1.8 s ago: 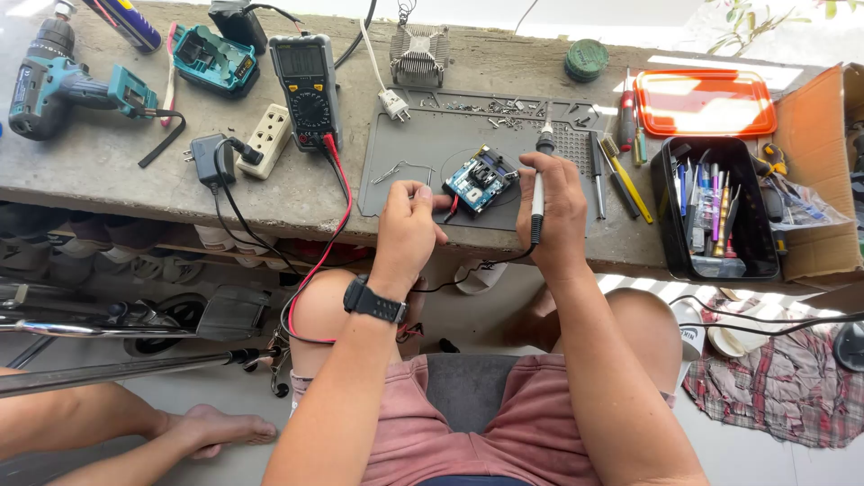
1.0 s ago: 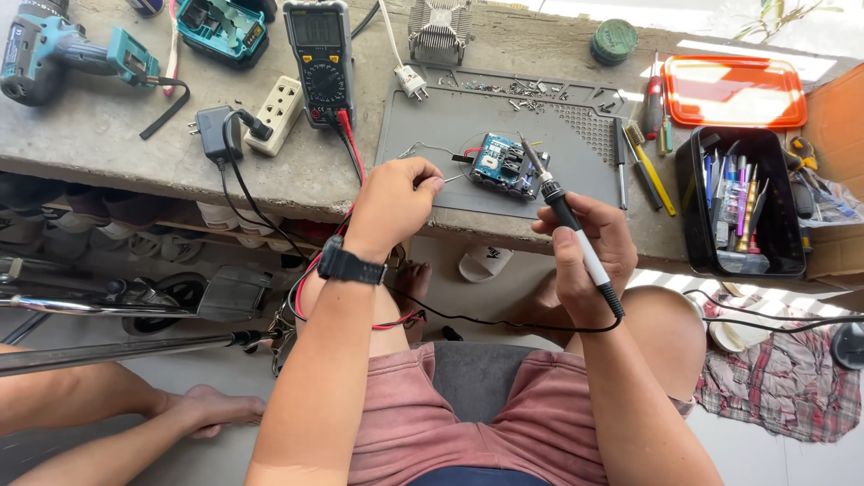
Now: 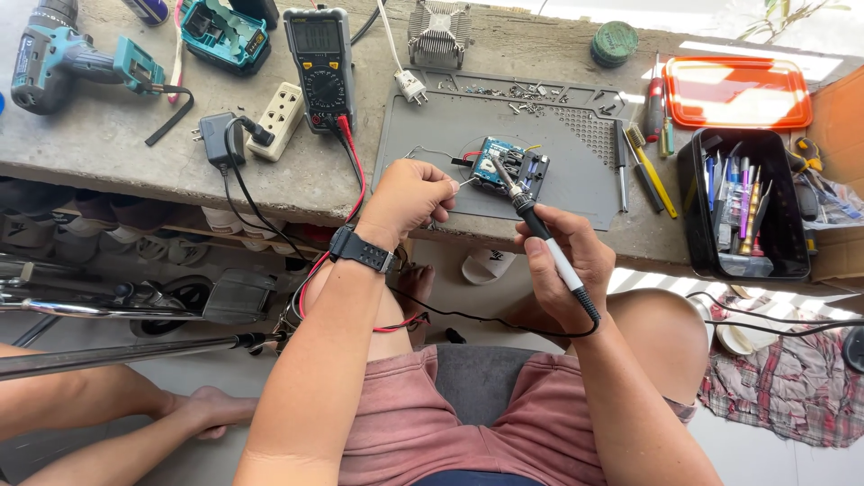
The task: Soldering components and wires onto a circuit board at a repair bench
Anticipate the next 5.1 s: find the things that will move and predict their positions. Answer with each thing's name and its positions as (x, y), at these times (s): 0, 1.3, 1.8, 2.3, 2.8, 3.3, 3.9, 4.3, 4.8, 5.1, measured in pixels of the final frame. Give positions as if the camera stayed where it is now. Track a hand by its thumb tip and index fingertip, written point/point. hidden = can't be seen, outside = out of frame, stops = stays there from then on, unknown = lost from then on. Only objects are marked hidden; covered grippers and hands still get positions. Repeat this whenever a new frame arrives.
soldering iron with white and black handle: (543, 236) (558, 231) (558, 222) (559, 219) (560, 217) (561, 216) (561, 215) (563, 214) (564, 207) (567, 200)
right hand: (533, 238)/(537, 212) (551, 221)/(551, 214) (556, 212)/(555, 208) (553, 210)/(555, 205) (552, 207)/(554, 202) (553, 206)/(554, 202) (553, 205)/(554, 200) (556, 202)/(555, 199) (554, 196)/(555, 193) (555, 190)/(557, 188)

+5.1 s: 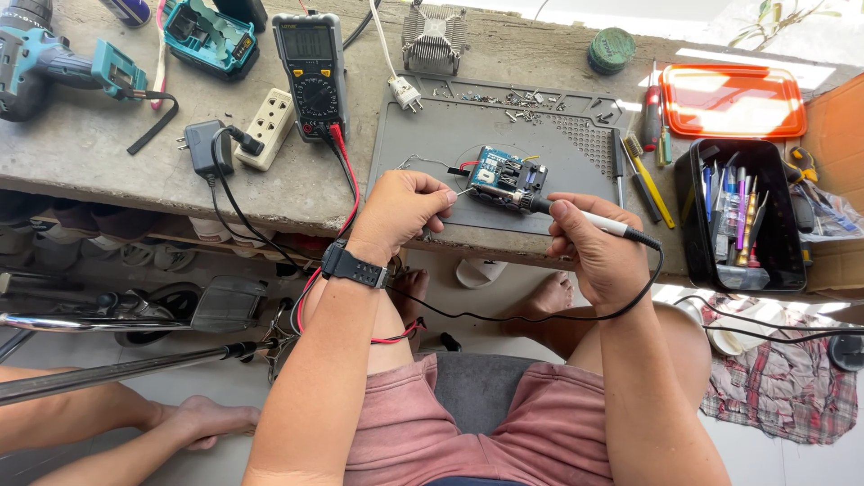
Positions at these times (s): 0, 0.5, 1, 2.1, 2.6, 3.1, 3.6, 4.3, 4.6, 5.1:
soldering iron with white and black handle: (564, 212) (566, 204) (567, 204) (565, 207) (565, 207) (566, 207) (567, 208) (568, 211) (571, 211) (592, 220)
right hand: (553, 202)/(555, 199) (557, 196)/(558, 194) (557, 196)/(558, 194) (556, 196)/(554, 194) (558, 196)/(556, 193) (558, 196)/(556, 195) (561, 196)/(558, 195) (560, 198)/(557, 197) (564, 199)/(560, 196) (591, 209)/(580, 203)

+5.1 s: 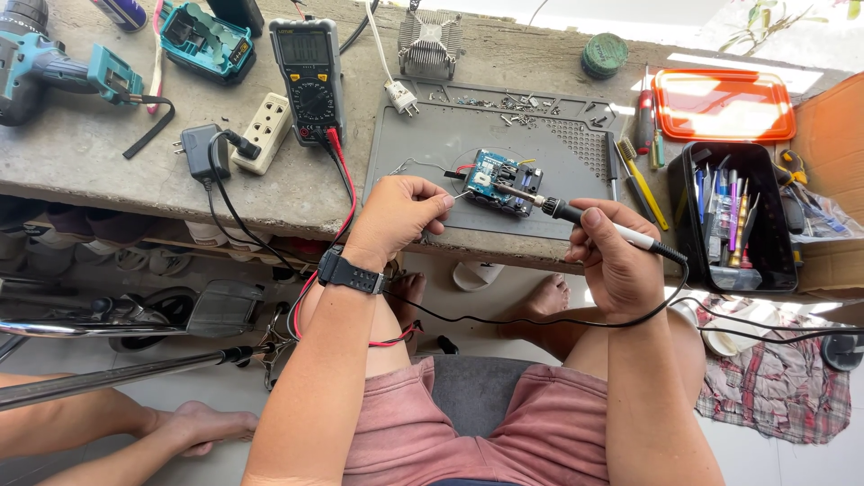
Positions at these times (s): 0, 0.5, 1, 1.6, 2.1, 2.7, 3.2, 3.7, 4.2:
soldering iron with white and black handle: (589, 221) (585, 231) (591, 247) (581, 250) (577, 257) stops
bent piece of solder wire: (421, 163) (420, 163) (425, 164) (422, 164) (420, 167) (422, 167) (421, 166) (420, 167) (444, 156)
left hand: (448, 200)/(449, 201) (447, 200)/(447, 200) (449, 197)/(448, 199) (440, 199)/(445, 200) (467, 211)/(473, 213) (472, 210)/(477, 212) (473, 209)/(477, 212) (469, 210)/(475, 212) (436, 162)/(444, 170)
right hand: (588, 211)/(577, 204) (589, 225)/(578, 216) (598, 236)/(583, 226) (576, 244)/(573, 233) (577, 249)/(577, 241) stops

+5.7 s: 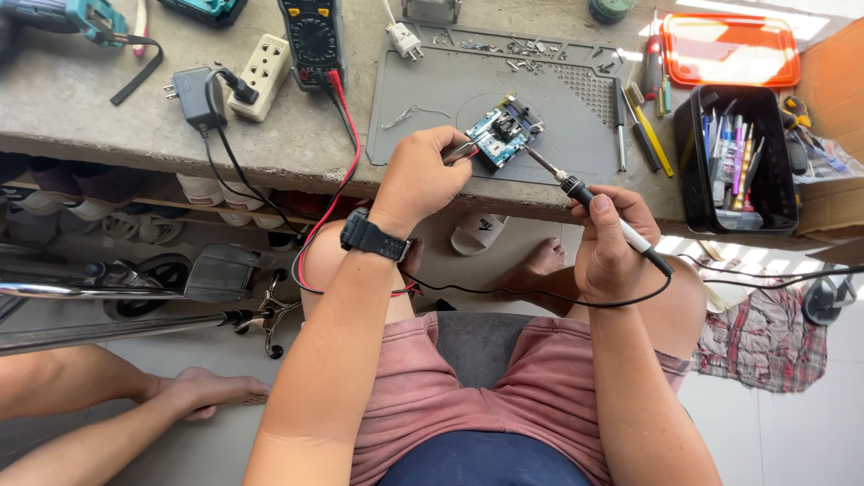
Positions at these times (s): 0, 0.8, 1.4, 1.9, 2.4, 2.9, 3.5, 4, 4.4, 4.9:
soldering iron with white and black handle: (595, 208) (604, 209) (602, 208) (602, 209) (601, 209) (608, 183) (642, 138) (625, 132) (609, 113) (598, 111)
metal tweezers: (459, 153) (517, 182) (514, 173) stops
left hand: (463, 164)/(474, 154) (513, 195)/(521, 209) (511, 191)/(522, 198) (512, 183)/(523, 192) stops
right hand: (598, 197)/(596, 190) (605, 196)/(599, 190) (603, 195)/(598, 190) (602, 195)/(596, 191) (602, 196)/(597, 192) (608, 172)/(602, 169) (638, 140)/(636, 118) (648, 109)/(611, 124) (617, 90)/(593, 108) (602, 86)/(583, 108)

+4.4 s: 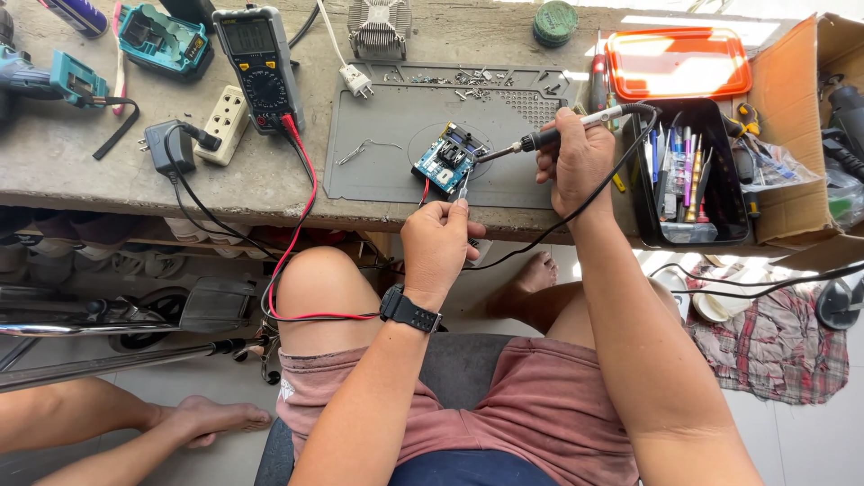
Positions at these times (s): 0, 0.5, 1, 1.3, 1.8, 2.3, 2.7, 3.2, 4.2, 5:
soldering iron with white and black handle: (556, 132) (548, 131) (543, 127) (540, 126) (541, 125) (542, 125) (542, 125) (543, 124) (562, 126) (563, 131)
right hand: (561, 110)/(541, 129) (548, 107)/(534, 128) (543, 102)/(534, 123) (538, 103)/(531, 124) (540, 103)/(531, 123) (540, 102)/(532, 122) (541, 101)/(533, 122) (542, 102)/(533, 122) (567, 102)/(554, 126) (566, 108)/(552, 126)

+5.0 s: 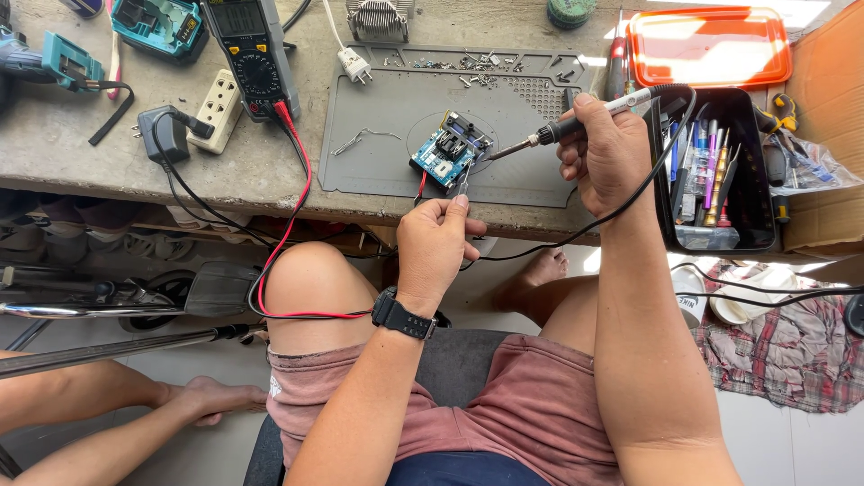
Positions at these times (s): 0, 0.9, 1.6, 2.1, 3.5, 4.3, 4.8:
soldering iron with white and black handle: (572, 126) (575, 126) (544, 135) (549, 136) (533, 129) stops
metal tweezers: (462, 188) (462, 189) (429, 225) (444, 212) stops
left hand: (459, 198)/(472, 211) (460, 202)/(473, 214) (420, 242)/(435, 249) (441, 229)/(457, 238) (437, 224)/(450, 230) stops
right hand: (577, 100)/(561, 120) (579, 101)/(563, 122) (549, 112)/(535, 133) (559, 110)/(543, 132) (531, 103)/(521, 127) stops

